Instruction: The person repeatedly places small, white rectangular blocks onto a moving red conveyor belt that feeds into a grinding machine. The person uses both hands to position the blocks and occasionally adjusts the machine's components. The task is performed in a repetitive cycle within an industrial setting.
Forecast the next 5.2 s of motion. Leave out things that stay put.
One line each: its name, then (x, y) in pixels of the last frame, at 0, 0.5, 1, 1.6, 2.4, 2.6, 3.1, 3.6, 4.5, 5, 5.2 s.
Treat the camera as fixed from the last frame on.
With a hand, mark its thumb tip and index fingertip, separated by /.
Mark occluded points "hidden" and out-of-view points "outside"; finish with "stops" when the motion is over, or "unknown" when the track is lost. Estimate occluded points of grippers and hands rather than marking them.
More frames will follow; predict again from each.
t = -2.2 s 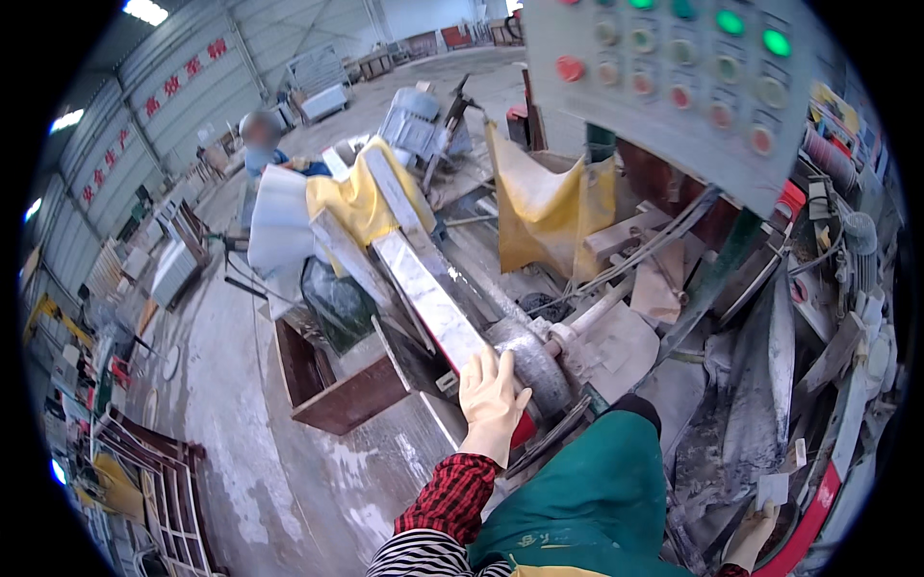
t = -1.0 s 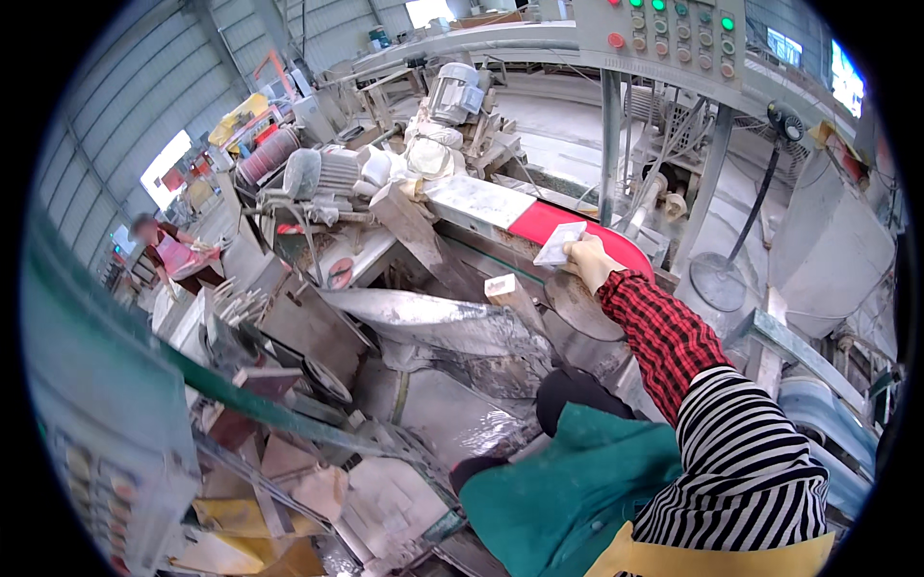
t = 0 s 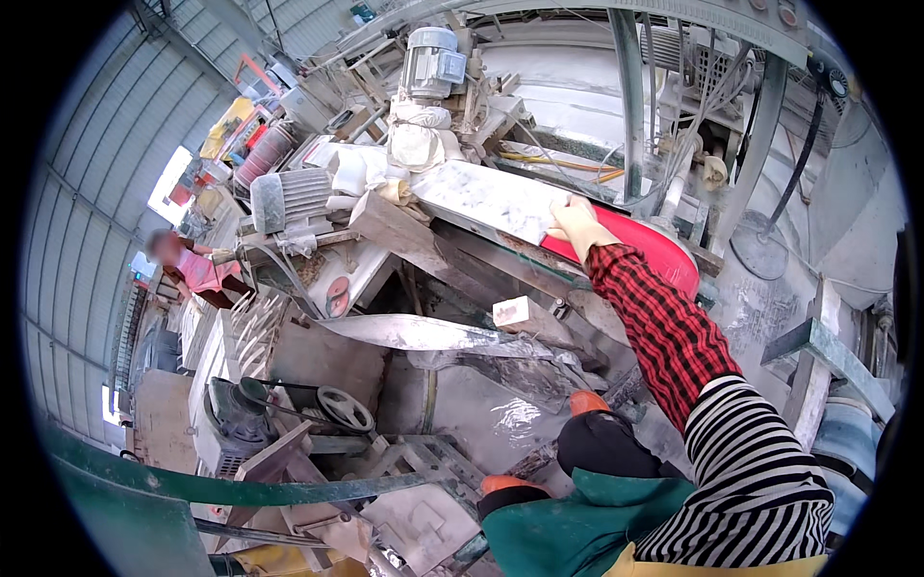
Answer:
small white marble tile: hidden hidden (468, 301) (564, 218) (545, 213) stops
small white marble tile: hidden hidden hidden hidden hidden hidden outside (357, 538) (475, 372) (556, 255) (585, 241)
left hand: outside outside (400, 522)/(358, 495) outside outside outside outside (411, 524)/(371, 508) outside outside outside
right hand: (549, 207)/(552, 205) (442, 397)/(434, 400) (458, 312)/(473, 282) (566, 219)/(570, 216) (486, 276)/(483, 280) (478, 308)/(474, 312) (499, 356)/(493, 359) (454, 401)/(452, 405) (488, 349)/(478, 334) (584, 252)/(580, 241) (595, 235)/(591, 215)

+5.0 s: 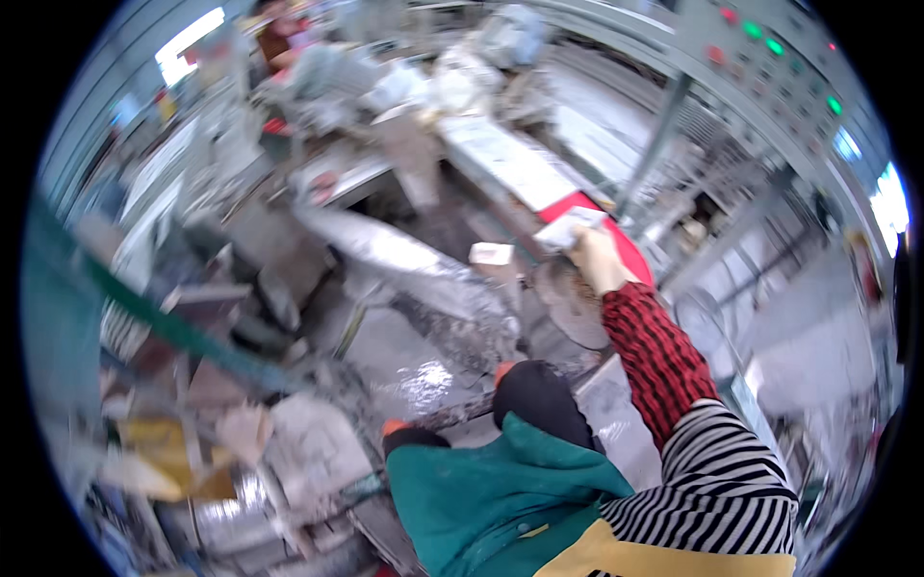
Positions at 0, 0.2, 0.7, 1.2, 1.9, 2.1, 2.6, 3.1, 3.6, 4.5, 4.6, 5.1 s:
small white marble tile: (569, 228) (596, 229) (587, 216) (568, 203) stops
small white marble tile: hidden hidden hidden hidden hidden hidden hidden hidden hidden (301, 419) (312, 371) (440, 270)
left hand: outside outside outside outside outside outside outside outside outside (320, 446)/(290, 402) (337, 399)/(309, 342) (317, 454)/(285, 420)
right hand: (582, 243)/(582, 233) (596, 235)/(598, 219) (590, 215)/(594, 207) (498, 243)/(499, 232) (459, 314)/(457, 319) (457, 317)/(455, 322) (456, 319)/(454, 325) (442, 320)/(440, 322) (441, 314)/(434, 318) (390, 92)/(394, 84) (354, 233)/(351, 227) (435, 271)/(442, 245)

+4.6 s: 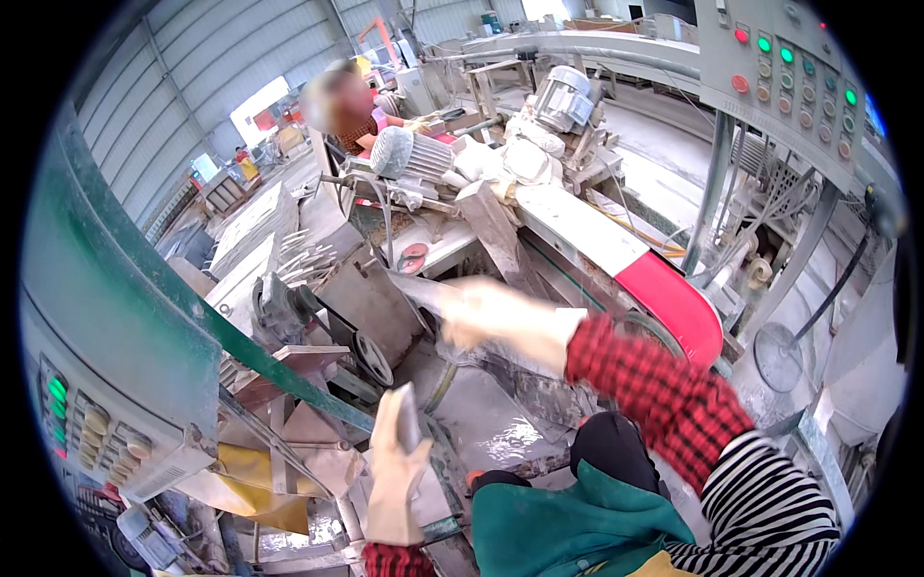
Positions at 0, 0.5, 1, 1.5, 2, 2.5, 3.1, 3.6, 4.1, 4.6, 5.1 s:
small white marble tile: (407, 418) (522, 330) (500, 143) (635, 277) (634, 278) hidden hidden hidden hidden hidden hidden
left hand: (428, 442)/(406, 394) (404, 490)/(378, 459) outside outside outside outside outside outside outside outside outside
right hand: (443, 304)/(440, 298) (518, 331)/(523, 307) (525, 144)/(513, 127) (641, 283)/(644, 266) (642, 287)/(643, 279) (549, 336)/(546, 328) (536, 379)/(532, 370) (541, 420)/(522, 411) (549, 427)/(530, 419) (545, 432)/(527, 421) (540, 437)/(521, 426)

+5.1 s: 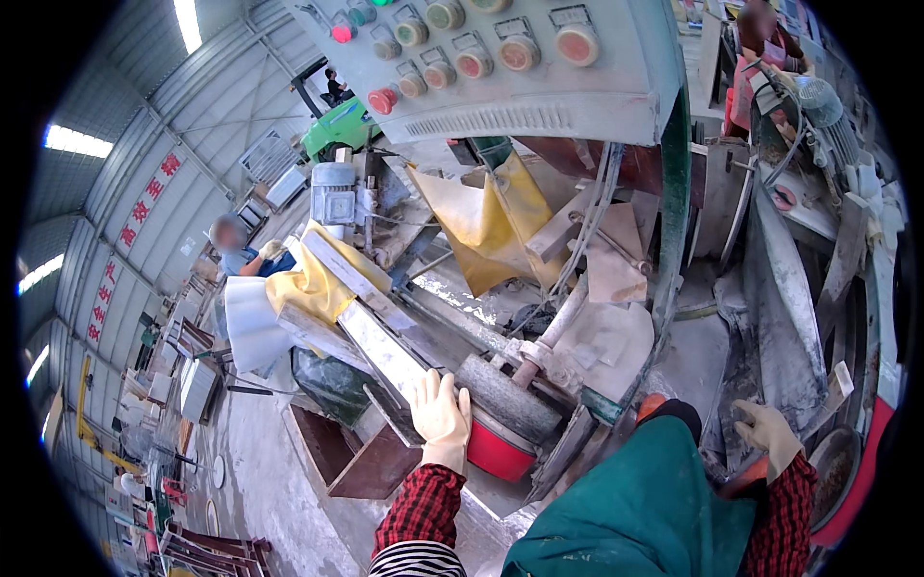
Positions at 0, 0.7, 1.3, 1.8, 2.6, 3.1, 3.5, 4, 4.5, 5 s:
small white marble tile: hidden (425, 391) (455, 392) (810, 323) (864, 363) (883, 402) (891, 388) stops
small white marble tile: hidden hidden hidden hidden hidden hidden hidden (392, 366) (408, 377) (477, 377)
left hand: (465, 390)/(451, 377) (470, 394)/(456, 381) (470, 401)/(465, 378) (769, 374)/(802, 342) (443, 376)/(423, 360) (445, 384)/(425, 367) (443, 391)/(425, 375) (436, 372)/(413, 359) (444, 386)/(426, 365) (492, 409)/(481, 375)
right hand: (739, 428)/(738, 404) (740, 420)/(741, 397) (748, 400)/(748, 374) (781, 345)/(780, 320) (861, 380)/(869, 370) (879, 409)/(880, 405) (880, 359)/(882, 357) (790, 356)/(790, 343) (765, 392)/(767, 376) (756, 389)/(754, 370)

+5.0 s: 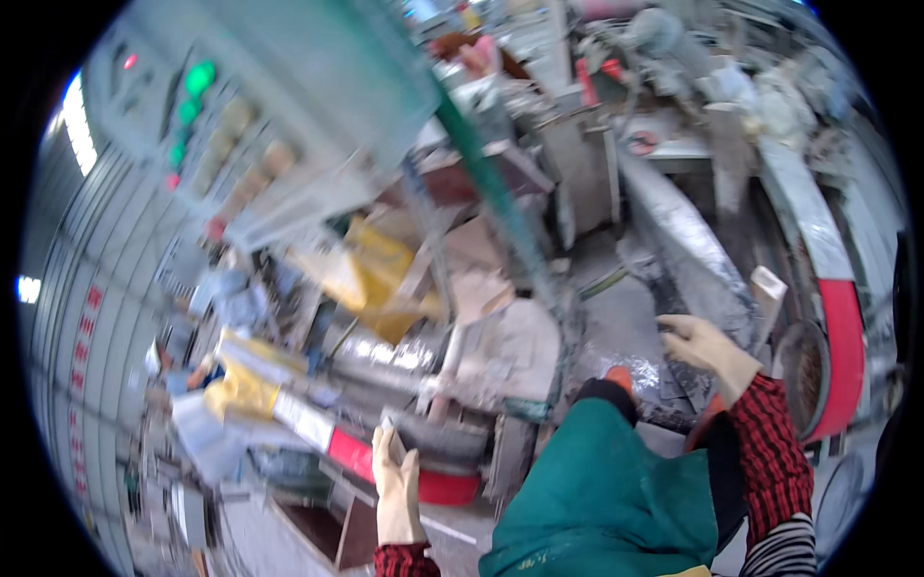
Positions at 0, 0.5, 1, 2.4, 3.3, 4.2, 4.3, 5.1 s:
small white marble tile: (388, 430) (692, 264) (730, 259) (832, 262) stops
left hand: (415, 452)/(393, 427) (682, 329)/(703, 280) (392, 404)/(377, 386) (349, 421)/(326, 414) (354, 429)/(334, 425) (360, 432)/(342, 427) stops
right hand: (665, 338)/(658, 320) (674, 289)/(670, 268) (726, 265)/(753, 252) (702, 287)/(700, 273) (665, 351)/(666, 329) (660, 353)/(659, 331) (660, 353)/(659, 331) (669, 359)/(667, 337)

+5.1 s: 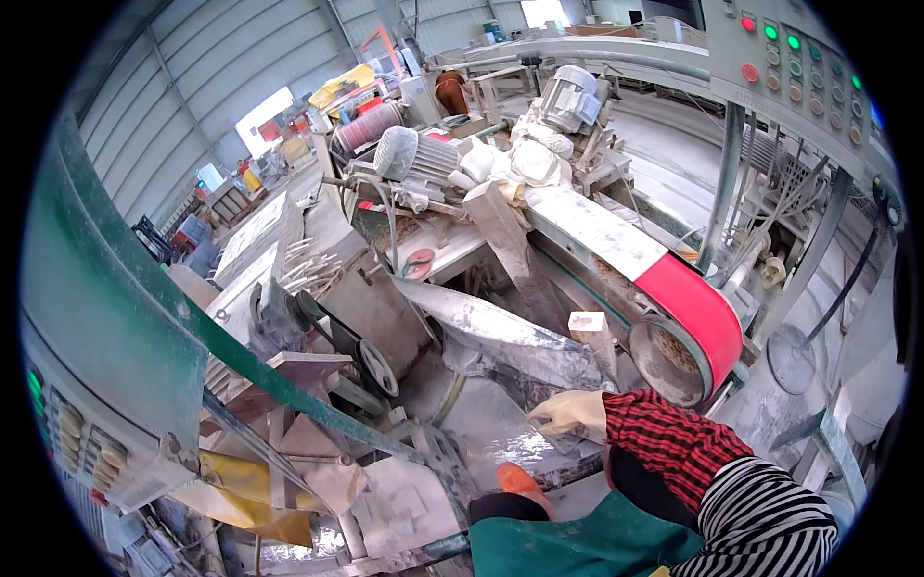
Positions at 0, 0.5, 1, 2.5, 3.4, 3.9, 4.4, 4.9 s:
small white marble tile: hidden hidden hidden hidden (505, 377) (658, 277) (655, 260) (635, 270)
left hand: outside outside outside outside (475, 473)/(433, 435) outside outside outside
right hand: (540, 435)/(528, 418) (540, 433)/(530, 418) (544, 430)/(535, 414) (551, 425)/(541, 411) (537, 351)/(522, 333) (660, 277)/(658, 262) (647, 272)/(650, 269) (536, 355)/(527, 343)

